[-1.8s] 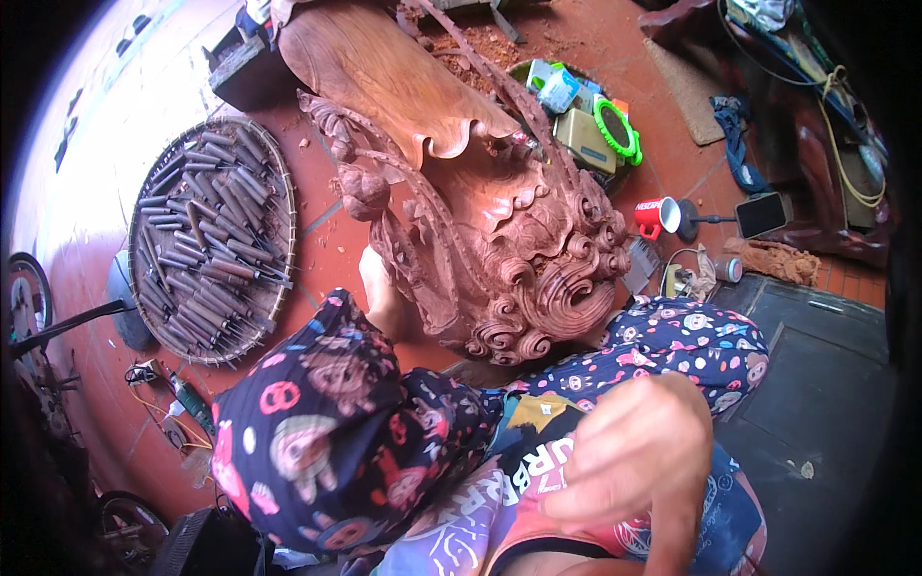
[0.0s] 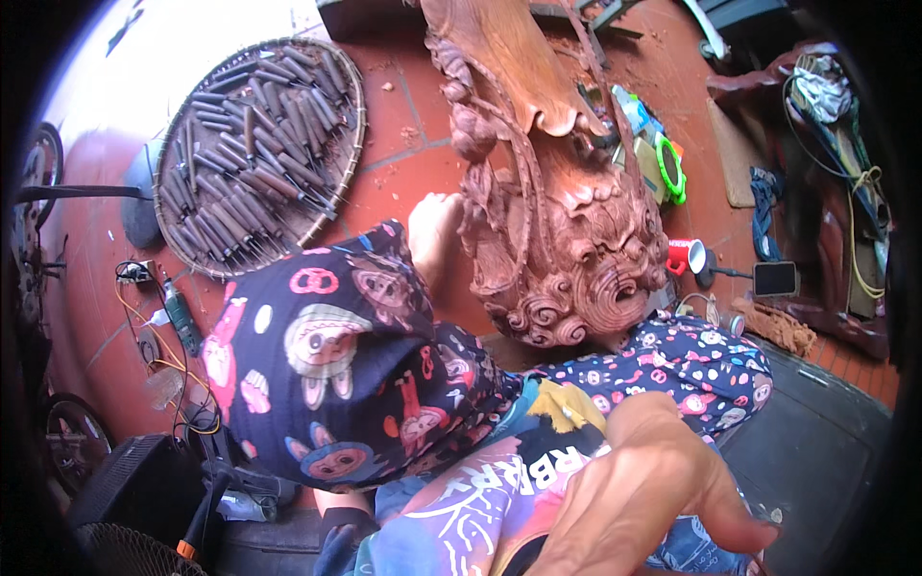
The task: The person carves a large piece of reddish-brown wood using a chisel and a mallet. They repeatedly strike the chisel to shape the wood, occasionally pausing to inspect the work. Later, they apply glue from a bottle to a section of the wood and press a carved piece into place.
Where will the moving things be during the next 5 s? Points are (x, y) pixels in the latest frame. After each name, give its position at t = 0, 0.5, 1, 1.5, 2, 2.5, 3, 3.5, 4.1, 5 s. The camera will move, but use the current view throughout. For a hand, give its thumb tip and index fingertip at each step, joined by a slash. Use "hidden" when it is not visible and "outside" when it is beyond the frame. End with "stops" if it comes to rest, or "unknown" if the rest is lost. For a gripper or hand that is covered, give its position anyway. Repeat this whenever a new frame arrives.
left hand: (448, 214)/(451, 214) (438, 220)/(439, 213) (385, 265)/(381, 253) (338, 295)/(327, 280) (284, 341)/(263, 326) (269, 331)/(254, 315) (247, 303)/(232, 291) (397, 242)/(318, 202) (343, 281)/(296, 268) (289, 239)/(288, 233)
right hand: (740, 544)/outside (720, 567)/outside (715, 561)/outside (751, 529)/(750, 521) outside (758, 545)/outside (737, 566)/outside (817, 483)/(759, 564) (840, 461)/(856, 456) (862, 406)/(844, 406)

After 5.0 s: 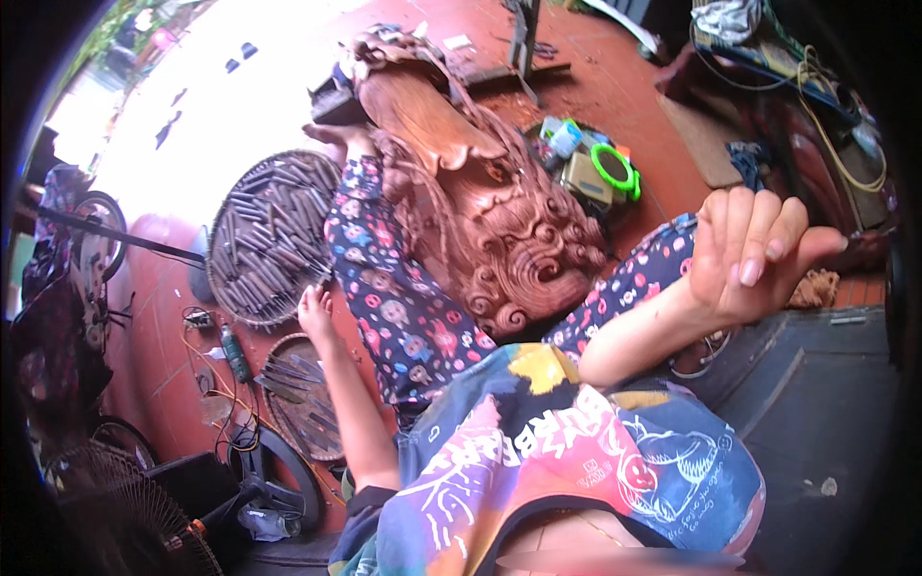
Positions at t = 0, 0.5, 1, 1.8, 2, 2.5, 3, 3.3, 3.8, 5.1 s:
left hand: (307, 286)/(308, 284) (292, 323)/(297, 324) (280, 324)/(294, 327) (260, 316)/(263, 320) (285, 268)/(274, 268) (342, 237)/(322, 235) (313, 241)/(296, 238) (316, 240)/(301, 235) (302, 249)/(287, 246) (330, 248)/(313, 246)
right hand: (830, 242)/(780, 251) (725, 153)/(684, 164) (602, 117)/(579, 142) (583, 156)/(579, 162) (631, 173)/(612, 198) (757, 281)/(747, 273) (668, 287)/(656, 294) (630, 323)/(625, 332) (582, 232)/(582, 231) (632, 196)/(627, 213)

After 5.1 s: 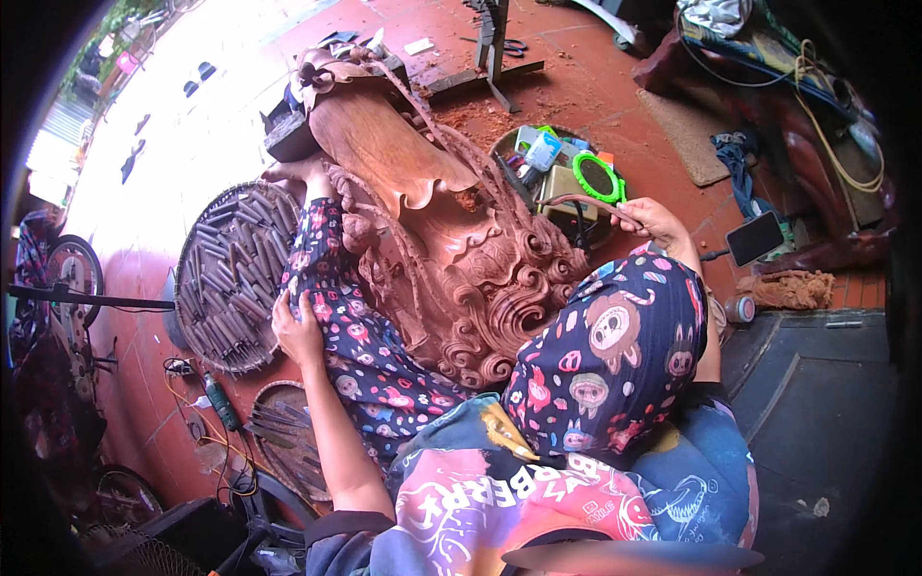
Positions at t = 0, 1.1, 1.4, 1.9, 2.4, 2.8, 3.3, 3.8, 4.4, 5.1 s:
thin curved carved wooden stem: (591, 203) (772, 120) (690, 47) (399, 88) (368, 92) (368, 100) (362, 114) (355, 122) (353, 126) (362, 133)
left hand: (302, 295)/(285, 293) (293, 298)/(273, 293) (215, 255)/(220, 240) (330, 107)/(350, 107) (355, 95)/(374, 88) (353, 97)/(373, 90) (349, 106)/(365, 95) (341, 111)/(356, 98) (342, 111)/(352, 98) (348, 104)/(358, 97)
right hand: (618, 208)/(614, 226) (730, 205)/(723, 179) (681, 138)/(660, 114) (439, 112)/(420, 106) (410, 123)/(402, 120) (411, 128)/(401, 120) (401, 143)/(393, 126) (389, 155)/(383, 136) (383, 154)/(379, 136) (392, 148)/(384, 135)

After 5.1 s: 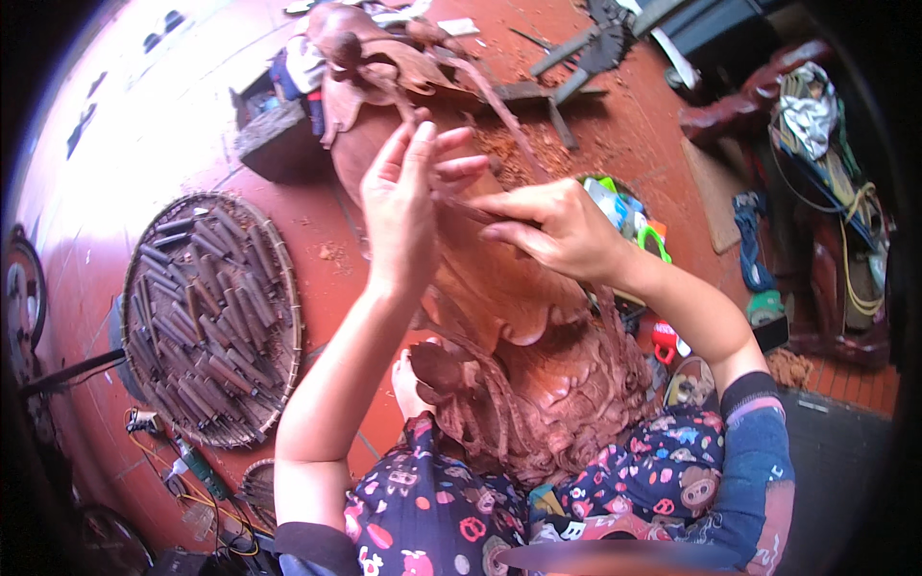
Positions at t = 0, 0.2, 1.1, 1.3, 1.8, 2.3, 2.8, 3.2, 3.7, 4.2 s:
thin curved carved wooden stem: (436, 192) (437, 190) (455, 214) stops
left hand: (419, 131)/(431, 117) (420, 133)/(433, 114) (387, 136)/(401, 116) (383, 139)/(391, 121) (451, 215)/(456, 211) stops
right hand: (490, 235)/(475, 205) (495, 227)/(481, 199) (534, 253)/(549, 198) (528, 254)/(542, 203) (528, 257)/(549, 192) (536, 271)/(536, 236) stops

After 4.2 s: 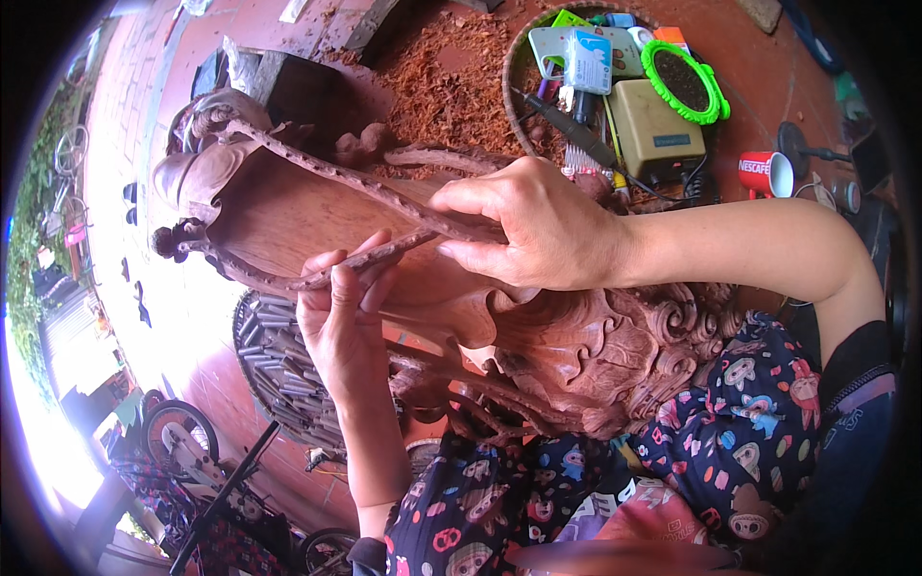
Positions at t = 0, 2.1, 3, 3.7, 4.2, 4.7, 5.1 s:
thin curved carved wooden stem: (317, 281) (297, 213) (292, 222) (287, 238) (327, 256) (330, 275) (329, 275)
left hand: (333, 273)/(339, 249) (405, 208)/(420, 192) (353, 224)/(267, 216) (343, 236)/(256, 230) (333, 253)/(253, 244) (313, 289)/(246, 263) (311, 286)/(243, 270)
right hand: (460, 245)/(443, 211) (215, 207)/(211, 200) (211, 207)/(208, 196) (206, 218)/(201, 204) (332, 216)/(279, 117) (466, 259)/(465, 214) (456, 250)/(472, 224)

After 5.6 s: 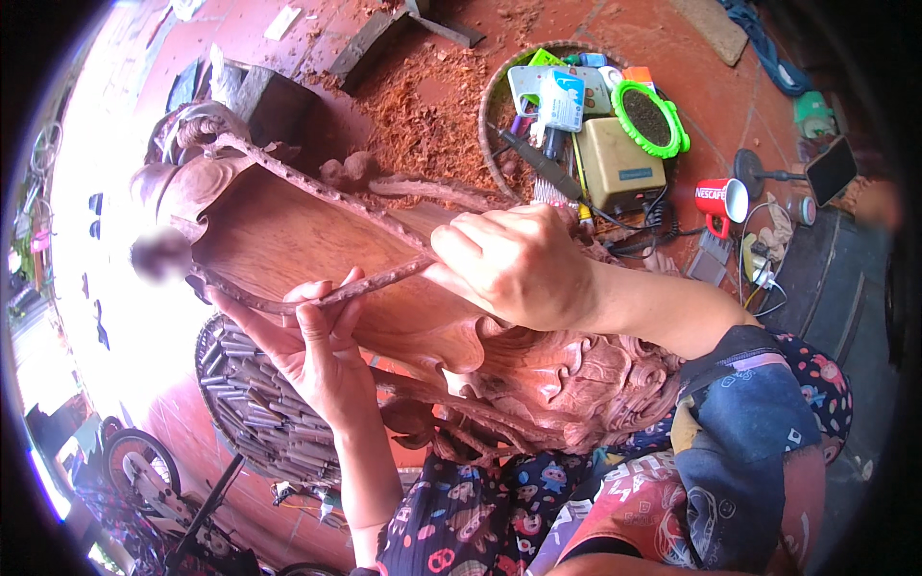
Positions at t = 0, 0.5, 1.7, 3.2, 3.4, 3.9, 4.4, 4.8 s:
thin curved carved wooden stem: (316, 302) (312, 304) (295, 256) (304, 228) (354, 148) (333, 197) (315, 235) (306, 240)
small white glue bottle: (321, 516) (321, 516) (321, 516) (321, 516) (321, 516) (323, 515) (284, 521) (277, 350)
left hand: (301, 315)/(226, 289) (298, 312)/(222, 297) (346, 248)/(245, 244) (324, 293)/(232, 277) (271, 415)/(258, 401) (322, 500)/(320, 504) (270, 523)/(268, 521) (277, 361)/(277, 364)
right hand: (436, 276)/(462, 256) (454, 290)/(473, 258) (539, 165)/(531, 140) (429, 208)/(397, 198) (452, 164)/(425, 151) (427, 197)/(393, 191) (421, 232)/(390, 223) (412, 236)/(381, 226)

